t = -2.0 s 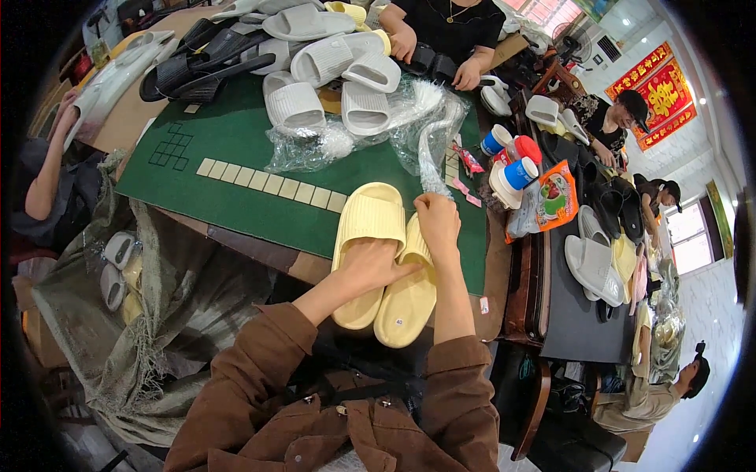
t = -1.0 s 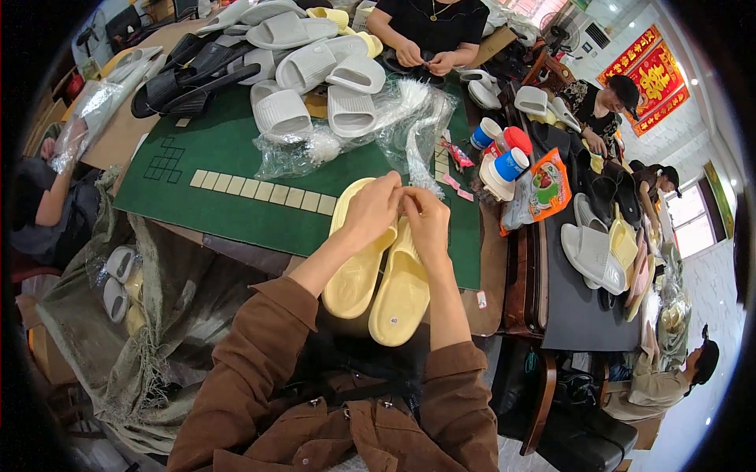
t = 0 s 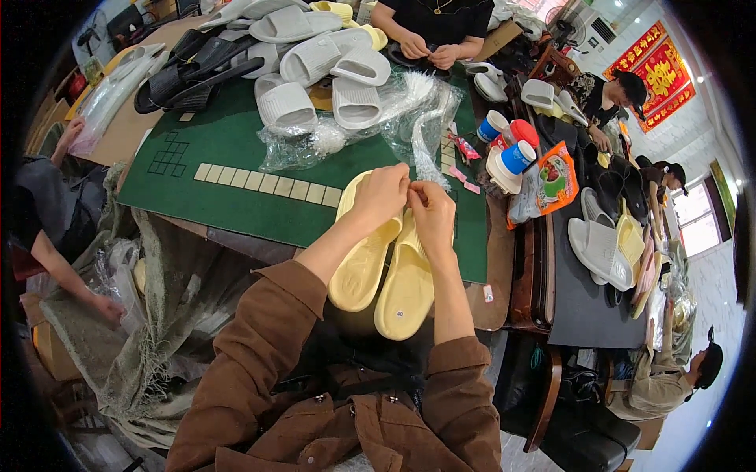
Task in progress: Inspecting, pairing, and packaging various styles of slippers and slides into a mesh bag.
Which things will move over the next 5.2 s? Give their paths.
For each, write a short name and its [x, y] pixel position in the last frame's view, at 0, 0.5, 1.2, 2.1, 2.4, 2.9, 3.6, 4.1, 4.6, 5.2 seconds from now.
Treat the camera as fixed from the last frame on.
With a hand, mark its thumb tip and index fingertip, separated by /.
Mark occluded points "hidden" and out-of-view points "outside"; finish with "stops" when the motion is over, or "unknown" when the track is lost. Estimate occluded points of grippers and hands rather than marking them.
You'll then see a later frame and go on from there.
pair of yellow slides: [386, 255] [386, 255] [386, 255] [386, 255] [387, 254] [391, 257] [362, 255] [226, 225] [169, 168] [165, 170]
light grey ribbed slide: [598, 249] [598, 249] [598, 249] [598, 249] [598, 249] [598, 249] [598, 249] [598, 249] [595, 251] [503, 273]
light grey ribbed slide with size sticker: [597, 211] [597, 211] [597, 211] [597, 211] [597, 211] [597, 211] [597, 211] [597, 211] [597, 217] [566, 277]
left hand: [406, 180]/[399, 181] [400, 179]/[395, 180] [393, 175]/[390, 177] [396, 176]/[395, 177] [409, 190]/[402, 182] [419, 253]/[443, 205] [372, 229]/[399, 212] [214, 198]/[239, 172] [159, 146]/[178, 116] [207, 181]/[204, 163]
right hand: [410, 192]/[413, 187] [413, 190]/[415, 186] [416, 189]/[418, 184] [417, 187]/[420, 182] [435, 183]/[433, 173] [500, 209]/[504, 190] [569, 269]/[565, 258] [578, 268]/[578, 260] [604, 260]/[614, 266] [514, 309]/[519, 292]

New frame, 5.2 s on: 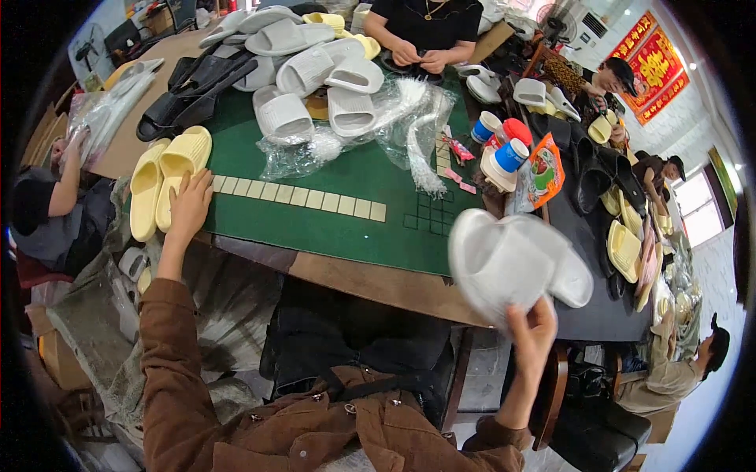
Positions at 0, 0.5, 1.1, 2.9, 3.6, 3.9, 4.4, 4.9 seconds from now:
pair of yellow slides: [169, 181] [127, 133] stops
light grey ribbed slide: [499, 267] [369, 207] [360, 245] [368, 248] stops
light grey ribbed slide with size sticker: [560, 267] [437, 251] [417, 238] [425, 250] stops
left hand: [210, 191]/[206, 174] [261, 180]/[261, 160] [342, 219]/[352, 177] [380, 296]/[391, 305] [374, 293]/[369, 289] [381, 307]/[368, 311] [406, 271]/[387, 251] [412, 255]/[388, 229]
right hand: [512, 303]/[516, 287] [358, 237]/[366, 233] [438, 232]/[448, 226] [487, 209]/[487, 191] [427, 259]/[431, 236] [416, 237]/[420, 224] [417, 230]/[418, 230] [411, 233]/[412, 232]

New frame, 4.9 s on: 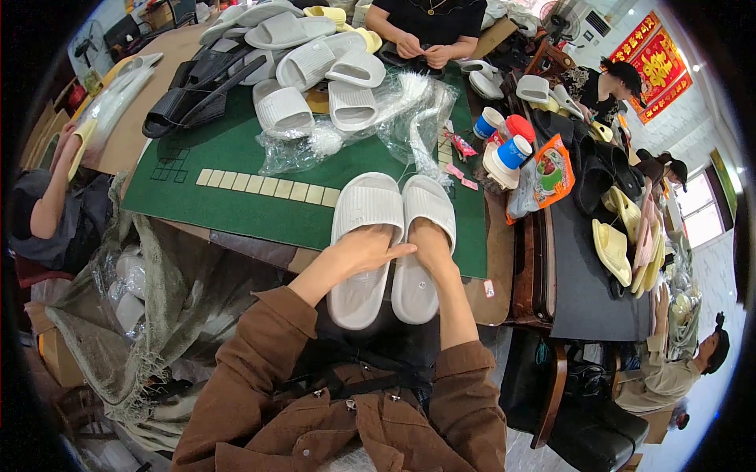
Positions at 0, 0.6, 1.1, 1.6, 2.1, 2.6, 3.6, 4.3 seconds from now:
light grey ribbed slide: [365, 242] [362, 250] [355, 256] stops
light grey ribbed slide with size sticker: [425, 245] [421, 249] [422, 250] [421, 249] [410, 255] stops
grey-green woven sack: [154, 321] [154, 321] [154, 321] [154, 321] [154, 321] [154, 321] [154, 321] [155, 295]
left hand: [411, 251]/[387, 225] [402, 262]/[383, 236] [401, 243]/[389, 233] [407, 182]/[403, 181] [393, 172]/[392, 178] [397, 174]/[392, 179] [401, 174]/[398, 173] [165, 254]/[145, 247]
right hand: [410, 229]/[411, 228] [407, 220]/[408, 212] [405, 221]/[407, 210] [407, 223]/[409, 220] [419, 240]/[415, 239] [403, 189]/[408, 188] [409, 179]/[410, 176] [405, 178]/[407, 177]

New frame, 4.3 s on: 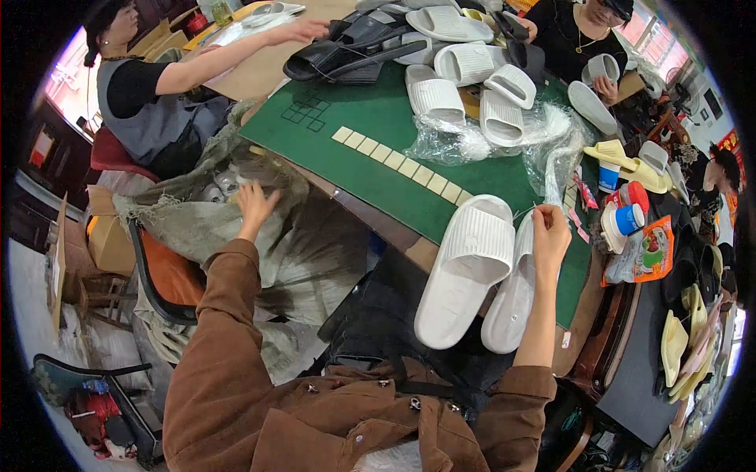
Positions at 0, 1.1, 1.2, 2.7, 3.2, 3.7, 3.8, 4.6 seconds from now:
grey-green woven sack: [248, 224] [233, 232] [236, 230] [218, 255] [224, 243] [218, 248] stops
left hand: [272, 190]/[252, 177] [269, 259]/[263, 252] [268, 261]/[262, 251] [189, 315]/[182, 303] [125, 289]/[126, 280] [298, 218]/[303, 200] [340, 210]/[348, 188] [459, 248]/[456, 247]
right hand: [538, 210]/[539, 210] [334, 243]/[307, 206] [314, 245]/[287, 212] [284, 271]/[279, 271] [301, 245]/[296, 240] [328, 210]/[310, 182] [365, 195]/[348, 159] [587, 273]/[581, 260]

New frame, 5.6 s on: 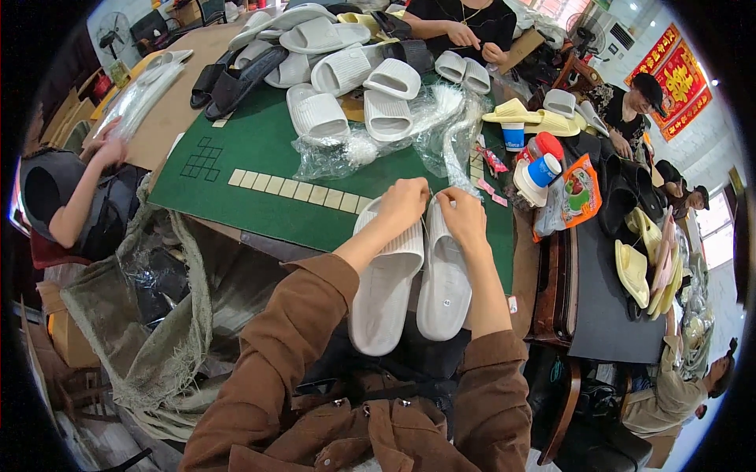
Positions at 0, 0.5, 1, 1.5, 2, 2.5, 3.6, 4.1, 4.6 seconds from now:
left hand: [424, 195]/[424, 195] [416, 181]/[414, 181] [416, 188]/[414, 187] [419, 182]/[419, 185] stops
right hand: [442, 195]/[442, 196] [426, 193]/[426, 193] stops

